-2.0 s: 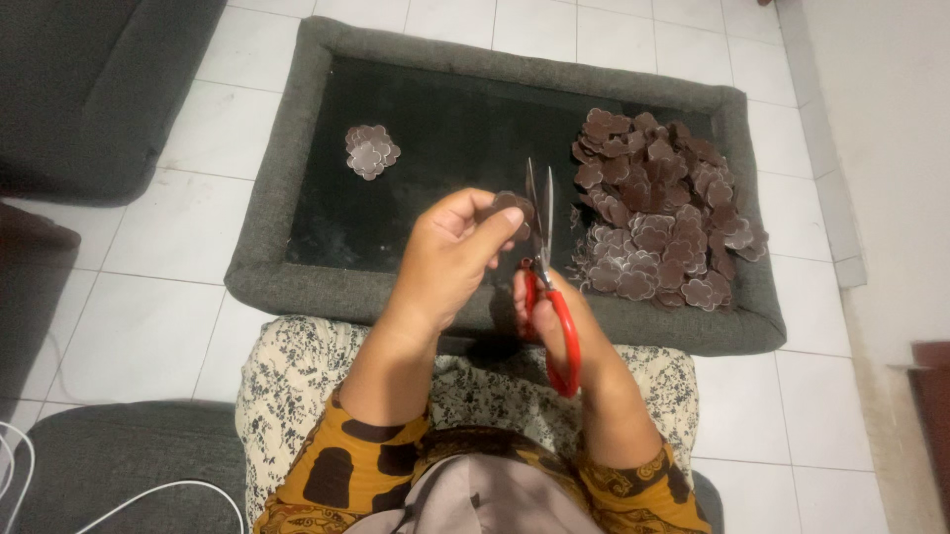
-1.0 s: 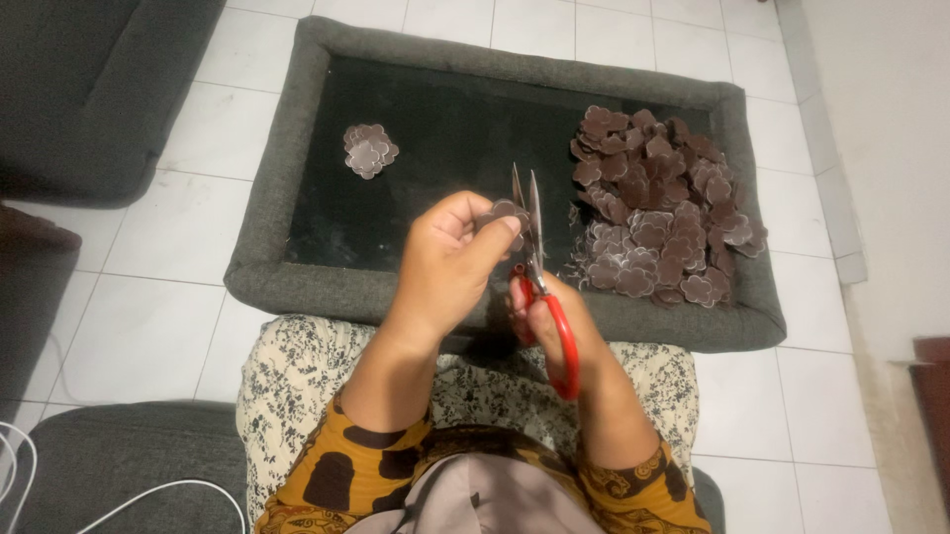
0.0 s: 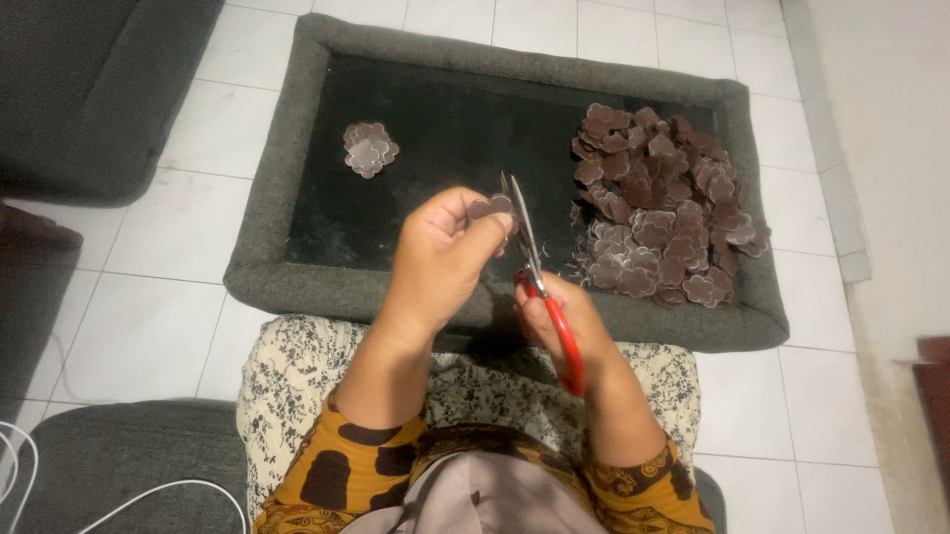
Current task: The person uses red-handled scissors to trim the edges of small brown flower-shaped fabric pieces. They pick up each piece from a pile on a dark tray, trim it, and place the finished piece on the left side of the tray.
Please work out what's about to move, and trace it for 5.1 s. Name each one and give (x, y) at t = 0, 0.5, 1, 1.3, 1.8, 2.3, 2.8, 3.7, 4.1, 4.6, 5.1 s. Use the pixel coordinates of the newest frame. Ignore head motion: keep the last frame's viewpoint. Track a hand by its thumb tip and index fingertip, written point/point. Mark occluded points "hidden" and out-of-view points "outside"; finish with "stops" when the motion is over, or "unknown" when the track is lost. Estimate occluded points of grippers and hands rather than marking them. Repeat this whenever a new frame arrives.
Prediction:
brown fabric flower piece: (491, 214) (498, 205) (504, 211) (503, 212) (502, 209) (499, 209) (501, 209) (501, 218) (507, 223) (514, 225) (524, 228)
left hand: (503, 218)/(504, 223) (508, 213)/(511, 209) (515, 219)/(516, 217) (513, 220)/(516, 220) (511, 222)/(509, 201) (507, 221)/(489, 199) (502, 217)/(486, 196) (501, 227)/(476, 202) (512, 235)/(499, 212) (517, 233)/(510, 227) (527, 239)/(528, 236)
right hand: (528, 301)/(524, 312) (531, 302)/(521, 311) (532, 300)/(520, 306) (533, 299)/(522, 310) (536, 305)/(525, 311) (531, 306)/(526, 308) (530, 302)/(529, 312) (534, 313)/(529, 319) (541, 320)/(522, 316) (546, 320)/(516, 309) (552, 315)/(519, 303)

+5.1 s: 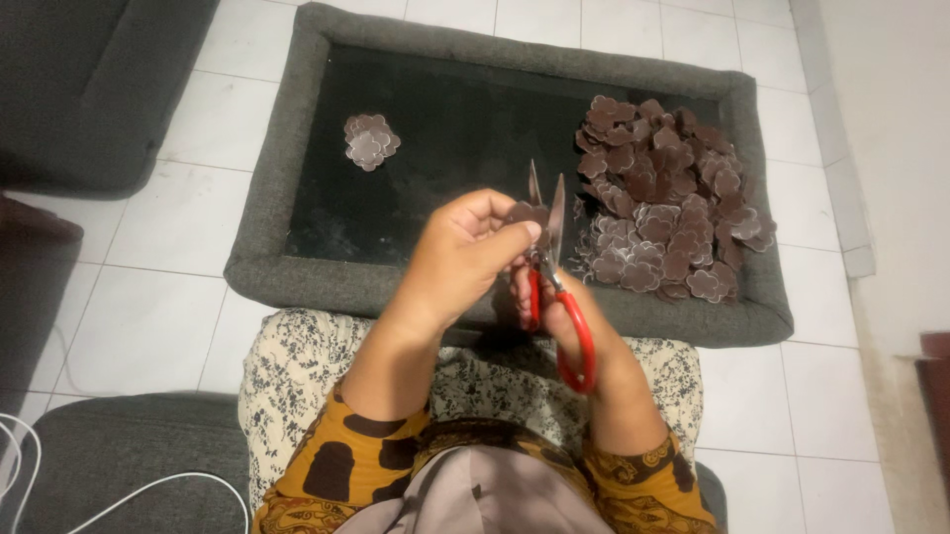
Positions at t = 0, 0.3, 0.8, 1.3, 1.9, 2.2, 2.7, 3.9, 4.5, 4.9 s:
brown fabric flower piece: (527, 223) (533, 224) (537, 219) (538, 229) (535, 228) (530, 229) (515, 218) (512, 220) (504, 220) (496, 207)
left hand: (530, 233)/(531, 230) (535, 225)/(536, 227) (535, 228)/(537, 225) (536, 227)/(528, 222) (530, 226)/(524, 221) (525, 224)/(518, 218) (512, 209)/(518, 205) (514, 211)/(515, 214) (507, 211)/(507, 212) (510, 212)/(510, 203)
right hand: (555, 310)/(521, 298) (564, 304)/(529, 296) (560, 295)/(532, 292) (563, 303)/(519, 279) (557, 301)/(532, 301) (549, 299)/(532, 301) (540, 290)/(526, 300) stops

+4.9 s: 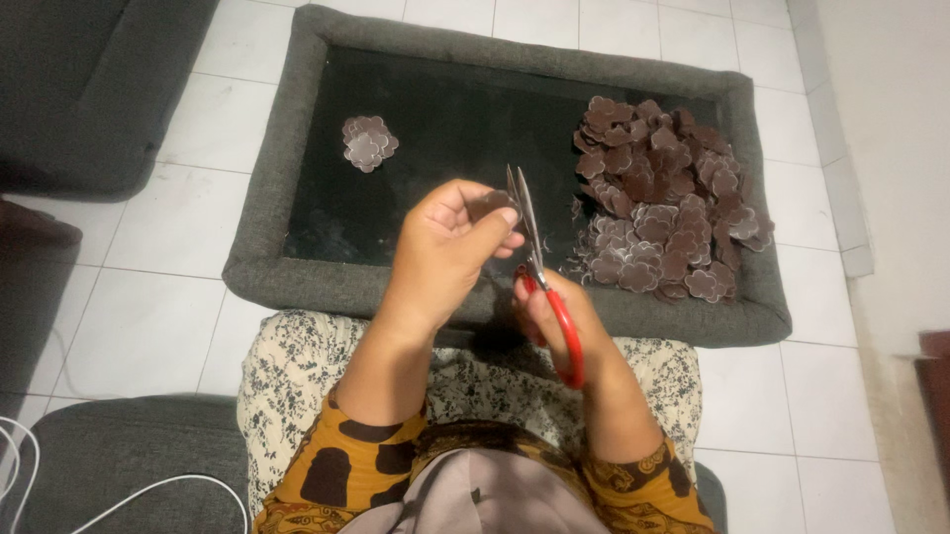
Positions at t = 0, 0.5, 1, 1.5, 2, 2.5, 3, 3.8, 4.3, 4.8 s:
left hand: (508, 213)/(508, 204) (514, 218)/(511, 208) (516, 219)/(513, 210) (513, 216)/(510, 207) (502, 213)/(494, 195) (508, 218)/(493, 196) (509, 219)/(496, 197) (503, 217)/(481, 190) (507, 226)/(481, 196) (505, 228)/(482, 200)

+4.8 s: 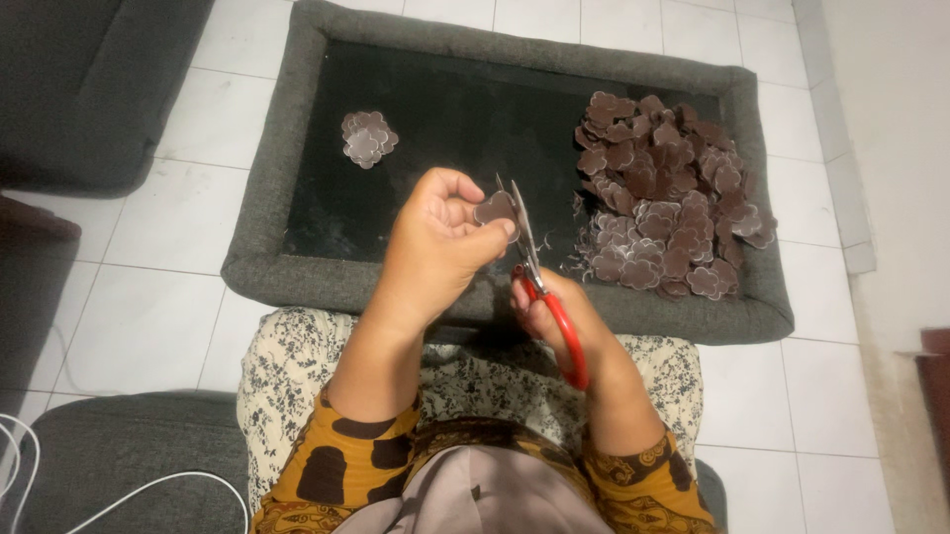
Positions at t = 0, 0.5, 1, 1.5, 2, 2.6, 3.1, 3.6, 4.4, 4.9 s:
brown fabric flower piece: (496, 211) (497, 214) (501, 212) (515, 216) (526, 223) (513, 220) (501, 215) (504, 221) (505, 222) (500, 230)
left hand: (506, 225)/(482, 197) (509, 226)/(484, 200) (510, 226)/(485, 200) (520, 220)/(518, 215) (530, 230)/(523, 231) (515, 226)/(511, 220) (507, 219)/(510, 203) (511, 219)/(512, 218) stops
right hand: (537, 306)/(524, 308) (533, 317)/(522, 308) (533, 310)/(525, 306) (546, 308)/(519, 297) (545, 300)/(517, 291) (539, 287)/(529, 300) (534, 306)/(507, 299) (537, 305)/(507, 301) (538, 299)/(510, 304) (545, 301)/(526, 312)

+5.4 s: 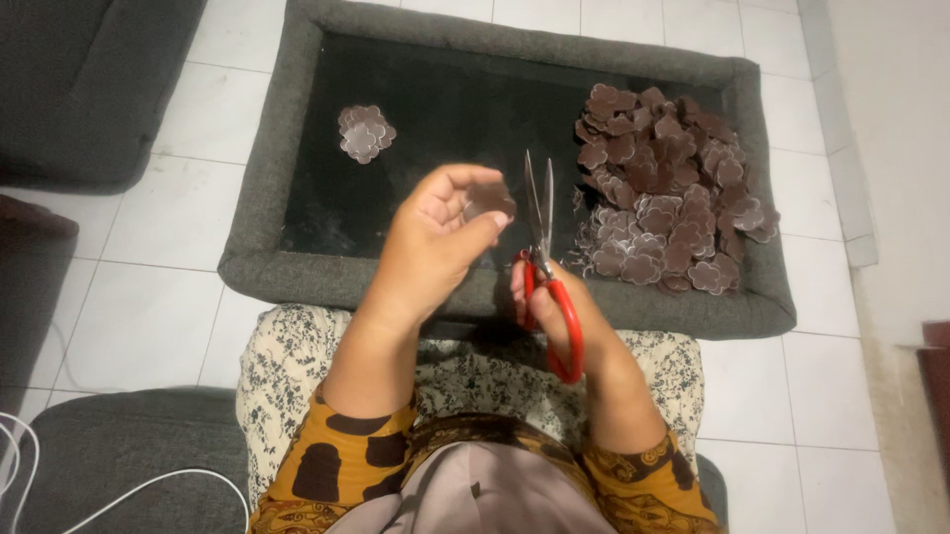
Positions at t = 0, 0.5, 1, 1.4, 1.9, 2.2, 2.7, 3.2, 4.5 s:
red-handled scissors: (543, 263) (530, 271) (531, 274) (532, 272) (534, 270) (534, 269) (534, 266) (537, 266) (533, 279)
brown fabric flower piece: (490, 200) (497, 192) (505, 196) (508, 194) (515, 193) (514, 192) (514, 191) (514, 191) (502, 204)
left hand: (499, 216)/(499, 182) (493, 210)/(502, 190) (507, 215)/(492, 177) (513, 213)/(497, 177) (517, 209)/(496, 176) (517, 208)/(497, 175) (519, 208)/(498, 175) (518, 212)/(496, 176) (503, 216)/(475, 172)
right hand: (534, 296)/(514, 287) (525, 305)/(505, 298) (533, 307)/(504, 303) (524, 314)/(502, 294) (525, 304)/(501, 290) (527, 310)/(501, 288) (525, 310)/(503, 285) (534, 289)/(510, 294) (520, 312)/(524, 308)

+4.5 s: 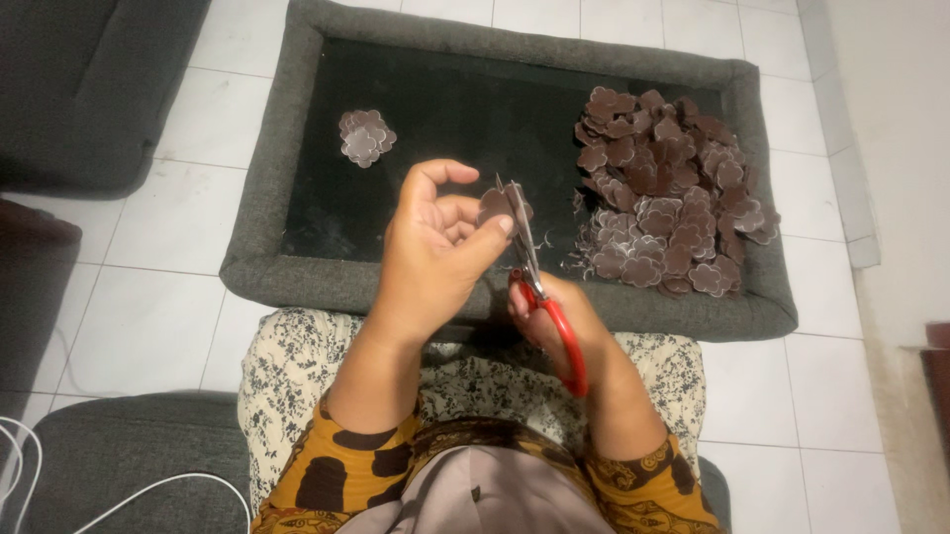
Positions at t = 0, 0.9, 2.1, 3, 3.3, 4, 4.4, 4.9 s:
red-handled scissors: (533, 282) (535, 280) (539, 281) (543, 266) (549, 261) (550, 261) (551, 260) (548, 253)
brown fabric flower piece: (502, 208) (510, 213) (514, 219) (520, 215) (531, 218) (537, 218) (536, 216) (496, 204)
left hand: (502, 220)/(474, 176) (509, 223)/(497, 199) (518, 236)/(514, 218) (523, 222)/(523, 217) (532, 226)/(533, 224) (540, 226)/(536, 227) (539, 228)/(536, 226) (502, 209)/(506, 198)
right hand: (520, 315)/(524, 311) (514, 319)/(520, 309) (526, 276)/(521, 304) (556, 309)/(510, 285) (552, 296)/(517, 280) (545, 293)/(517, 280) (555, 289)/(524, 290) (544, 288)/(520, 283)

